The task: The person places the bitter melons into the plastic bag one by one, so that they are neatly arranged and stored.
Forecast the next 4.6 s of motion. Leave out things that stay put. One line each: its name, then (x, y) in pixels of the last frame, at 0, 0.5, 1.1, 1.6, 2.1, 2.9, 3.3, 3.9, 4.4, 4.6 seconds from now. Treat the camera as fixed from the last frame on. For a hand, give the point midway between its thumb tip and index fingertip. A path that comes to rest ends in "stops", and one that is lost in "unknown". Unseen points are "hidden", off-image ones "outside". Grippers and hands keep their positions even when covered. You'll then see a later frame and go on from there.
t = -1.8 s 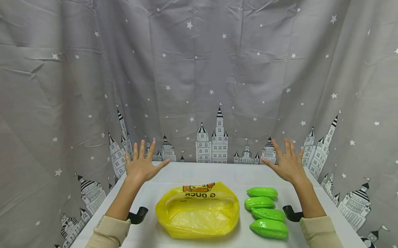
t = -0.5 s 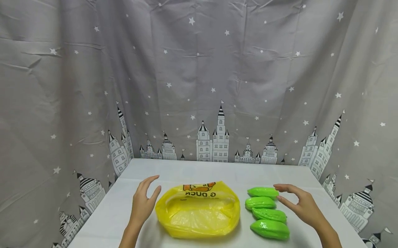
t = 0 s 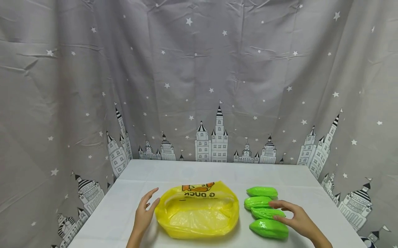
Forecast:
green bitter melon: (269, 229) (269, 229) (268, 229) (268, 230) (268, 230) (268, 231) (268, 232) (263, 228) (256, 218) (251, 212)
left hand: (152, 192) (157, 200) (159, 202) (160, 203) (160, 203) (160, 203) (159, 203) (158, 203) (153, 200) (152, 201)
right hand: (263, 209) (260, 219) (257, 226) (255, 230) (255, 231) (255, 232) (254, 230) (251, 222) (245, 212) (240, 207)

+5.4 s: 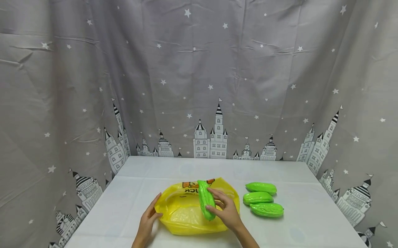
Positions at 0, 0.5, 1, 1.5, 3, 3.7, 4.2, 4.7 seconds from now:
green bitter melon: (206, 200) (192, 204) (186, 205) (181, 206) (176, 207) stops
right hand: (200, 196) (185, 198) (180, 198) (174, 199) (168, 200) (168, 200) (172, 198) (190, 197)

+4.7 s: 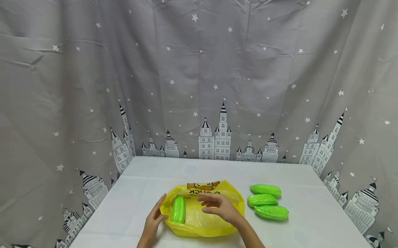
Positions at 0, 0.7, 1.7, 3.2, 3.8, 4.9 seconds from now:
green bitter melon: (271, 212) (271, 212) (271, 213) (271, 212) (272, 212) (251, 190)
right hand: (194, 200) (259, 187) (264, 211) (262, 211) (264, 210) (246, 188)

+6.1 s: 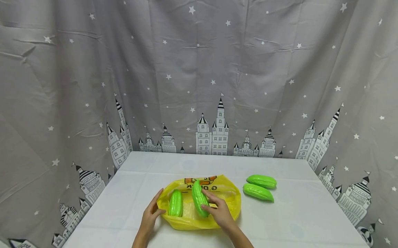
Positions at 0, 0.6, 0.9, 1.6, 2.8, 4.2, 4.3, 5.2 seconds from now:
green bitter melon: (200, 199) (193, 203) (191, 203) (188, 206) stops
right hand: (194, 195) (186, 198) (185, 198) (182, 200) (182, 201) (235, 178) (239, 176) (244, 186)

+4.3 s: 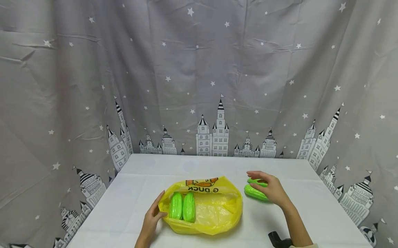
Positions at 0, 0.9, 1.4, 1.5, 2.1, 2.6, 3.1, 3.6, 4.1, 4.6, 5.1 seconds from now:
green bitter melon: (257, 193) (257, 193) (259, 194) (259, 194) (260, 197) (256, 192) (253, 189) (245, 183) (228, 185) (213, 194) (206, 201)
right hand: (241, 177) (246, 187) (247, 191) (247, 192) (247, 193) (245, 186) (243, 184) (237, 178) (221, 184) (206, 193) (197, 198)

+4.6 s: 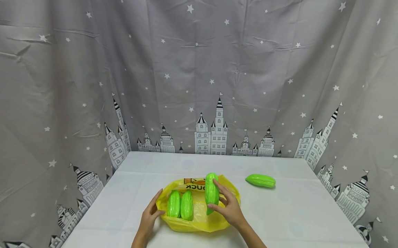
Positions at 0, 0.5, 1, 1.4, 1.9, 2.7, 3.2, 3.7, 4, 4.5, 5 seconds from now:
green bitter melon: (211, 193) (204, 199) (202, 202) (201, 206) stops
right hand: (204, 191) (195, 197) (193, 198) (191, 200) (188, 202) (189, 202) (189, 201) (189, 202) (189, 201) (192, 200) (213, 185)

